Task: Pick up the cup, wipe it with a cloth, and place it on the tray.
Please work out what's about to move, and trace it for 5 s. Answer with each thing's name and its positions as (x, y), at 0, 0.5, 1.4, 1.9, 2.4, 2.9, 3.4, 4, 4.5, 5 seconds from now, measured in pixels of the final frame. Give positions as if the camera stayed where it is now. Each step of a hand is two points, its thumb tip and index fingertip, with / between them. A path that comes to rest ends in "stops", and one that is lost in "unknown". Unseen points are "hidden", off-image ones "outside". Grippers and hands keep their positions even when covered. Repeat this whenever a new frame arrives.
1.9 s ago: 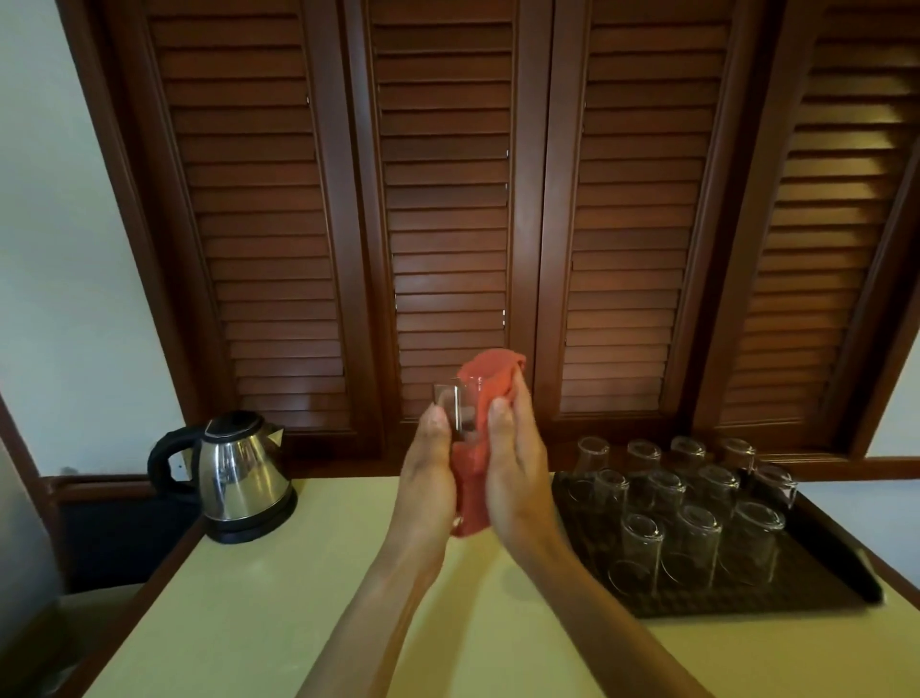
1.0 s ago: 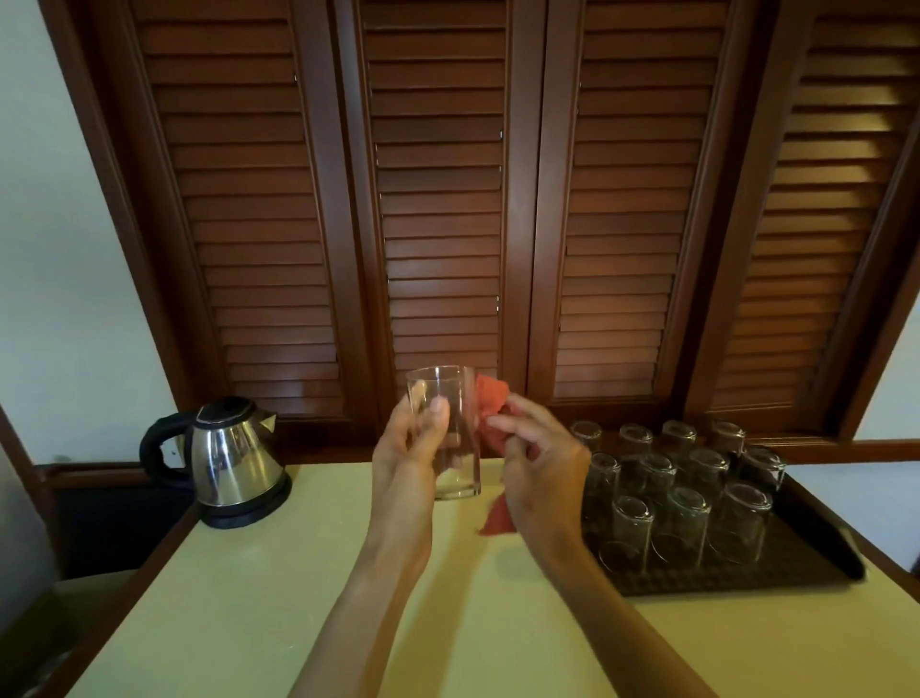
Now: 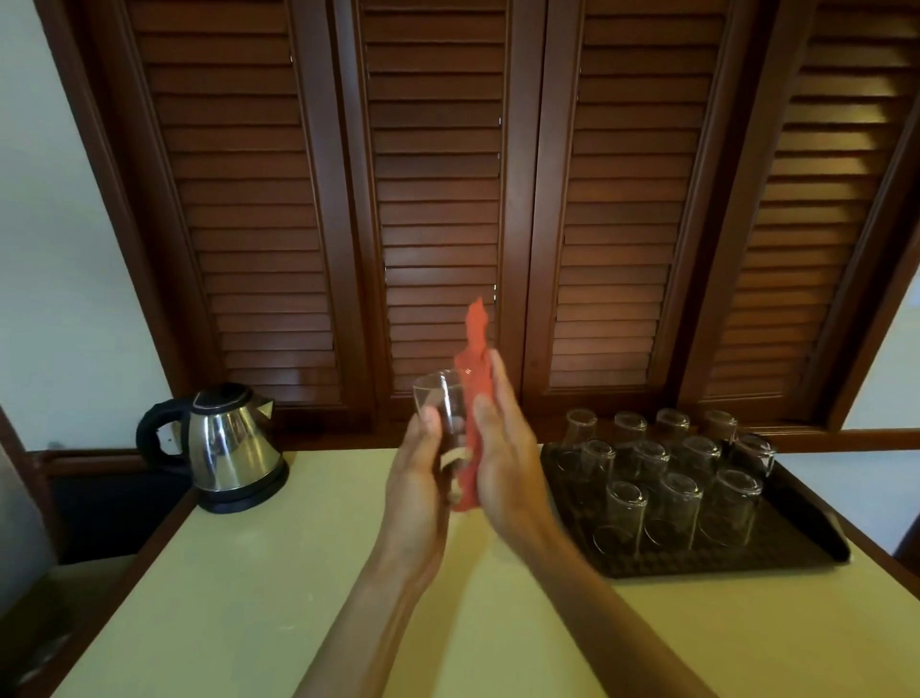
clear drinking glass: (447, 429) (454, 401) (463, 434) (451, 411) (451, 418) (431, 387) (461, 421) (455, 420) (430, 401) (449, 408)
red cloth: (474, 403) (465, 467) (488, 418) (476, 495) (498, 434) (484, 463) (513, 413) (480, 386) (457, 437) (476, 417)
left hand: (433, 406)/(469, 389) (433, 373)/(440, 350) (462, 415)/(463, 401) (454, 391)/(465, 383) (472, 432)/(432, 376) (449, 402)/(404, 351) (485, 447)/(446, 416) (460, 433)/(480, 411) (428, 408)/(451, 397) (444, 429)/(460, 400)
right hand: (474, 392)/(489, 342) (465, 451)/(486, 391) (490, 411)/(506, 368) (479, 454)/(477, 411) (517, 419)/(493, 400) (510, 420)/(483, 406) (539, 392)/(523, 382) (480, 398)/(494, 349) (453, 452)/(460, 399) (486, 400)/(467, 373)

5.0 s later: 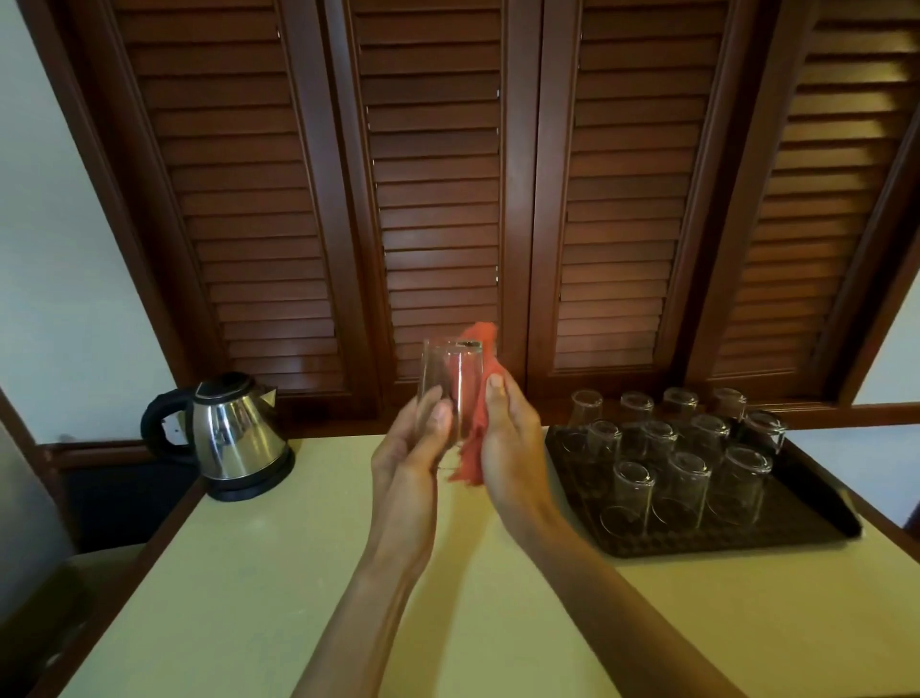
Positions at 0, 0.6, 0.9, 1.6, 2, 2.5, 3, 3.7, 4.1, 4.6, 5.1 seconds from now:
clear drinking glass: (450, 391) (434, 409) (432, 390) (443, 422) (446, 404) (461, 419) (429, 413) (450, 425) (412, 405) (422, 426) (439, 452)
red cloth: (479, 400) (456, 386) (457, 450) (482, 462) (451, 438) (485, 468) (456, 454) (451, 472) (543, 446) (447, 450) (478, 458)
left hand: (446, 413)/(462, 383) (436, 411)/(460, 393) (437, 400)/(435, 374) (458, 429)/(447, 411) (451, 409)/(468, 413) (455, 430)/(458, 419) (434, 399)/(453, 409) (455, 421)/(464, 407) (393, 368)/(425, 370) (418, 392)/(446, 378) (466, 507)/(450, 441)
right hand: (488, 383)/(468, 355) (452, 397)/(461, 344) (463, 409)/(450, 380) (500, 425)/(484, 406) (452, 484)/(440, 418) (491, 511)/(461, 442) (460, 511)/(446, 441) (440, 522)/(423, 471) (509, 468)/(507, 410) (445, 422)/(431, 376) (480, 414)/(453, 396)

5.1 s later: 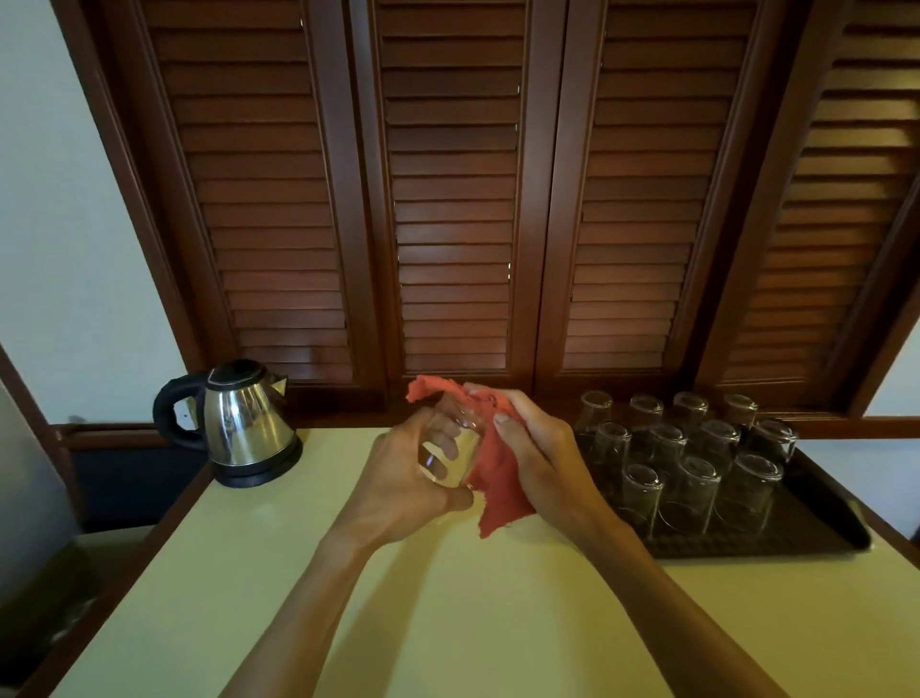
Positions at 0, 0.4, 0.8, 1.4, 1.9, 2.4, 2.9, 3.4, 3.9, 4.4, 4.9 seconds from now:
clear drinking glass: (451, 446) (454, 472) (442, 446) (647, 483) (842, 472) (808, 485) stops
red cloth: (492, 453) (484, 453) (491, 480) (729, 602) (811, 613) (822, 611) (816, 610) (563, 604) (392, 479) (324, 682) (745, 552)
left hand: (478, 502)/(463, 436) (478, 510)/(464, 450) (489, 443)/(476, 437) (673, 471)/(656, 455) (882, 494)/(849, 455) (846, 498)/(800, 467) (870, 504)/(788, 465) (500, 551)/(507, 541) (277, 617)/(290, 610) (238, 612)/(234, 599) (583, 510)/(584, 503)
right hand: (496, 409)/(469, 391) (485, 420)/(459, 398) (498, 447)/(477, 408) (755, 571)/(733, 570) (822, 597)/(808, 569) (824, 591)/(806, 573) (824, 591)/(809, 570) (563, 616)/(569, 583) (382, 479)/(400, 467) (330, 687)/(304, 676) (719, 532)/(718, 540)

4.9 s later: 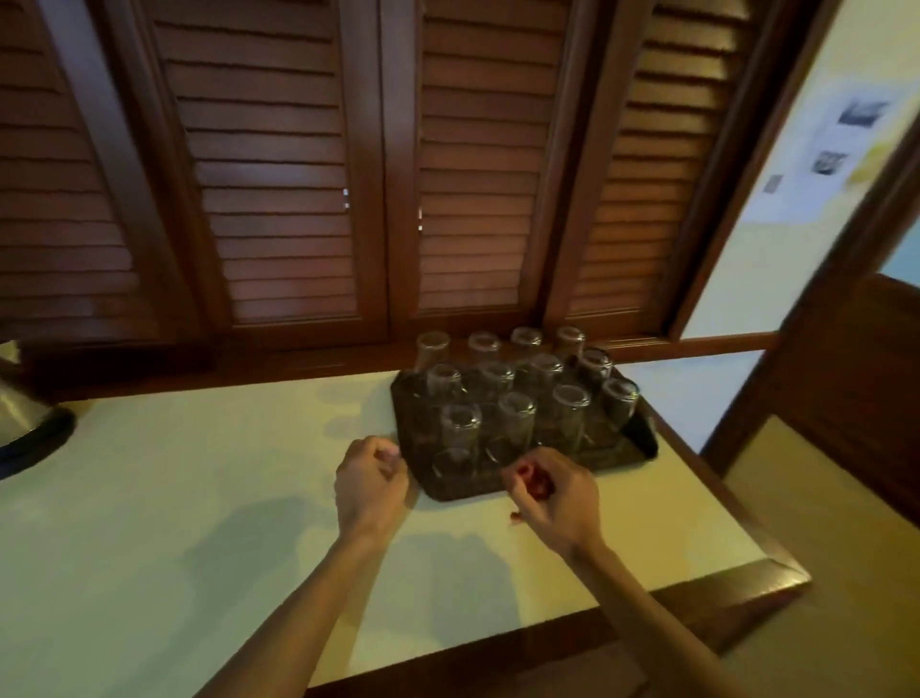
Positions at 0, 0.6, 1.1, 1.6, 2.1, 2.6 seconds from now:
clear drinking glass: (612, 410) (612, 410) (607, 412) (559, 432) (472, 457) (445, 458)
red cloth: (533, 484) (641, 400) (632, 411) (590, 430) (508, 450) (484, 449)
dark tray with upturned glasses: (522, 427) (515, 435) (511, 437) (463, 447) (376, 469) (350, 469)
left hand: (398, 460)/(398, 453) (412, 417)/(387, 419) (405, 417)/(397, 433) (343, 441)/(336, 450) (234, 476)/(228, 480) (213, 485)/(190, 469)
right hand: (511, 468)/(514, 474) (635, 396)/(638, 398) (623, 411)/(632, 415) (581, 429)/(589, 435) (505, 452)/(512, 453) (480, 452)/(488, 456)

